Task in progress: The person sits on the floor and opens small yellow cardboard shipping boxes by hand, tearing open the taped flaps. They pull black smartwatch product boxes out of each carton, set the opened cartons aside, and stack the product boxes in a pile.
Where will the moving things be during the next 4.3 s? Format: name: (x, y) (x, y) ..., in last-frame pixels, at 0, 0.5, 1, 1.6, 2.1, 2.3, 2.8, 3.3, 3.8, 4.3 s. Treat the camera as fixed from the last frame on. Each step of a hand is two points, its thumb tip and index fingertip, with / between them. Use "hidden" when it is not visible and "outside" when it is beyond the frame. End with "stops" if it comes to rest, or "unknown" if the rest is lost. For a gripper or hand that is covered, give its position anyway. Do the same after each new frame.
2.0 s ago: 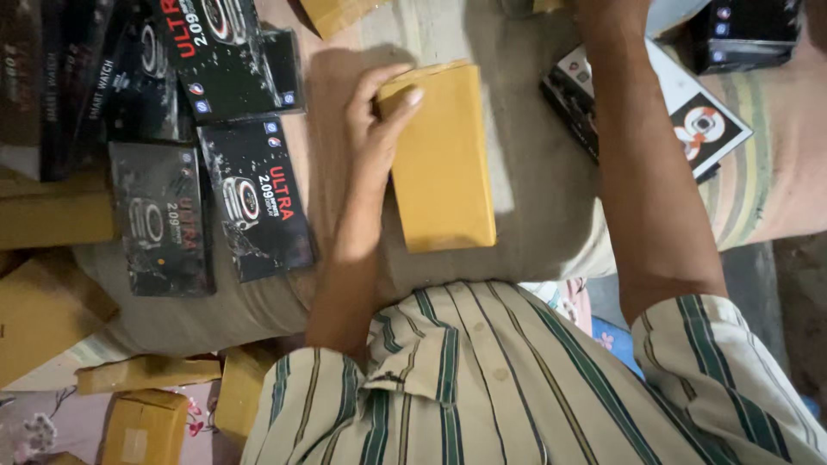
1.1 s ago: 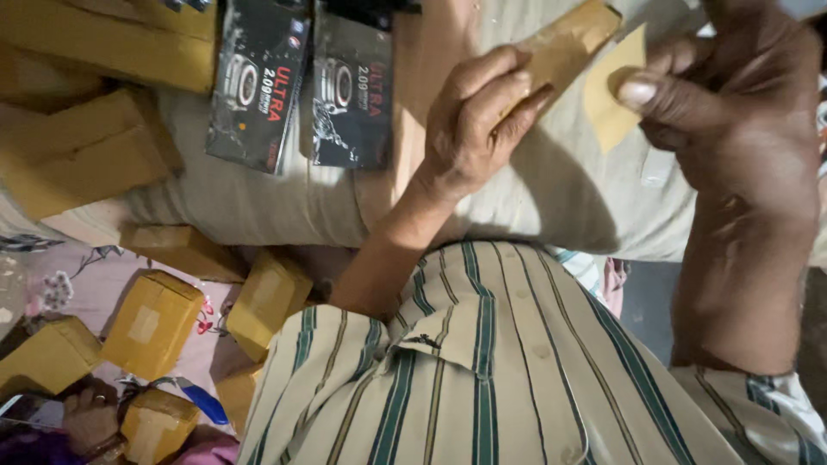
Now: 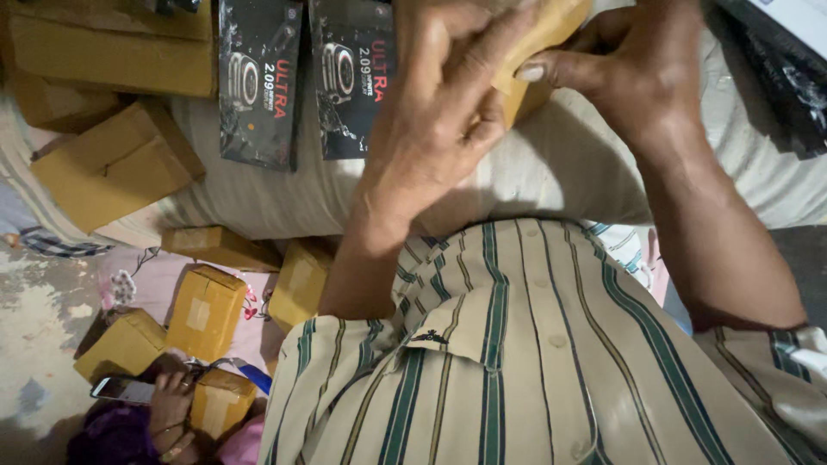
yellow cardboard carton: (536, 54) (517, 53) (571, 44) (597, 30) (582, 28) (584, 30) (588, 25) (597, 9) (595, 6) (611, 0)
left hand: (494, 89)/(520, 19) (534, 6)/outside (513, 45)/(453, 7) outside outside outside outside (550, 36)/outside (580, 31)/outside (573, 55)/outside
right hand: (530, 85)/outside (519, 61)/(522, 32) (536, 17)/outside outside unknown

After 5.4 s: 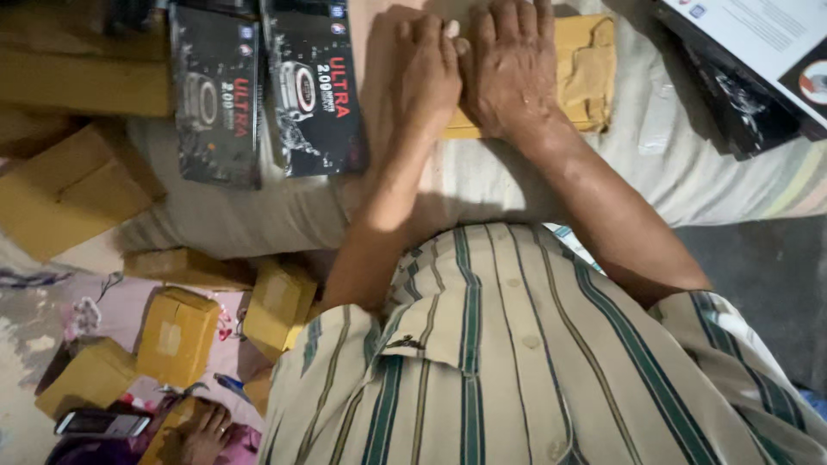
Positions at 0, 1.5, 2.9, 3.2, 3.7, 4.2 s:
yellow cardboard carton: (523, 78) (522, 97) hidden hidden hidden hidden
yellow cardboard carton with torn flaps: hidden hidden hidden outside outside (573, 95)
left hand: (452, 32)/(443, 20) (482, 43)/(470, 40) unknown
right hand: (468, 49)/(485, 11) (495, 67)/(514, 50) (460, 193)/(450, 174) (553, 102)/(566, 64) (606, 97)/(639, 51) (675, 41)/(655, 31)

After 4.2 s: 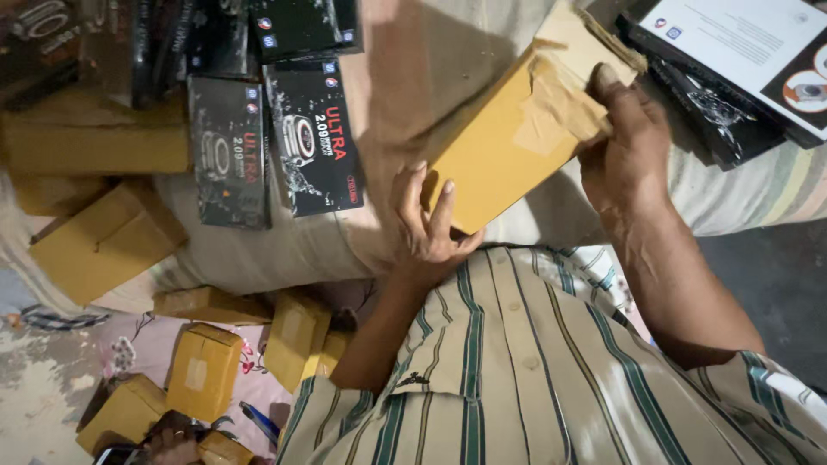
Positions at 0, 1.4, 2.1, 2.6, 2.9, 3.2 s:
yellow cardboard carton with torn flaps: (527, 132) (536, 125) (545, 118) (545, 134) (538, 104) (571, 97)
black smartwatch box with white back: (743, 54) hidden (807, 32) (674, 35) (557, 94) (586, 98)
left hand: (491, 224)/(441, 172) (451, 126)/(503, 101) (467, 120)/(519, 95) (469, 144)/(525, 83) (475, 146)/(459, 67) (480, 121)/(490, 87)

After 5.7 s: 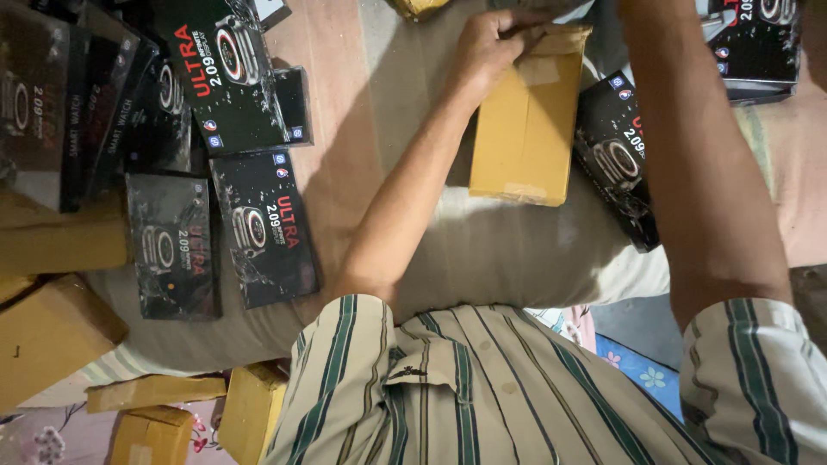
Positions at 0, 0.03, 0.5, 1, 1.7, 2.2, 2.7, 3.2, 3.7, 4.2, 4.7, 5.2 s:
yellow cardboard carton with torn flaps: (530, 116) (528, 117) (464, 143) (423, 177) (425, 233) (417, 250) (414, 254) (402, 238) (392, 237) (387, 250) (424, 225) (444, 214)
strip of brown tape: hidden hidden (560, 28) (525, 63) (438, 244) (421, 250) (420, 245) hidden hidden hidden hidden hidden
left hand: (539, 31)/(548, 17) (539, 31)/(547, 17) (441, 70)/(444, 50) (402, 175)/(396, 169) (387, 229)/(384, 210) (392, 242)/(378, 235) (399, 257)/(408, 242) (397, 216)/(390, 210) (380, 232)/(380, 220) (352, 246)/(342, 229) (346, 226)/(338, 221) (376, 189)/(362, 166)

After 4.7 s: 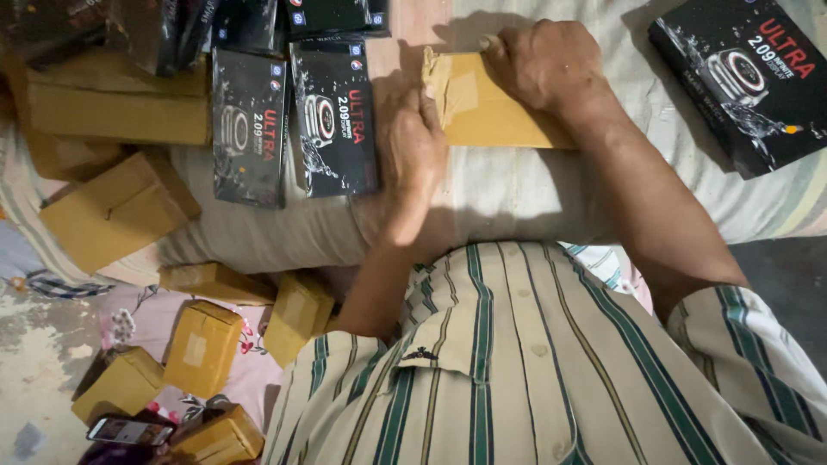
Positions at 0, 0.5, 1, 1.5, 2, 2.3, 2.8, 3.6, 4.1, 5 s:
yellow cardboard carton with torn flaps: (504, 101) (526, 94) (520, 93) (522, 97) (515, 96) (533, 103) (532, 102) (529, 98) (532, 105) (537, 93)
left hand: (426, 91)/(418, 89) (458, 63)/(447, 38) (499, 55)/(463, 46) (495, 58)/(465, 50) (491, 59)/(460, 46) (501, 77)/(464, 54) (500, 79)/(465, 56) (440, 116)/(439, 96) (502, 109)/(464, 62) (494, 59)/(485, 49)
right hand: (489, 38)/(511, 48) (486, 74)/(512, 21) (517, 63)/(554, 35) (535, 74)/(560, 53) (523, 78)/(553, 56) (520, 78)/(558, 40) (542, 66)/(595, 27) (520, 125)/(562, 68) (493, 107)/(514, 48) (573, 57)/(580, 49)

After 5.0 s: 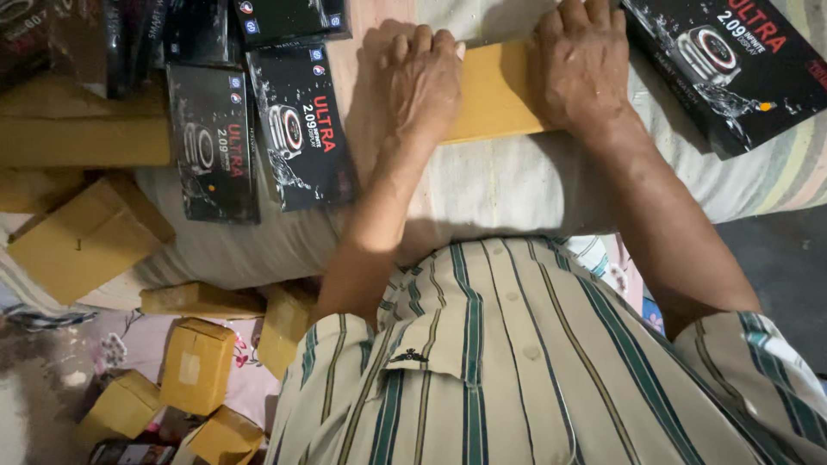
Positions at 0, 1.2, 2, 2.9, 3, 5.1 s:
left hand: (459, 58)/(449, 48) (465, 158)/(454, 69) (463, 83)/(454, 53) (484, 157)/(463, 45) (477, 154)/(470, 43) outside
right hand: (539, 51)/(547, 42) (481, 157)/(494, 49) (474, 71)/(483, 43) (483, 143)/(501, 40) (477, 149)/(489, 45) (524, 80)/(549, 14)

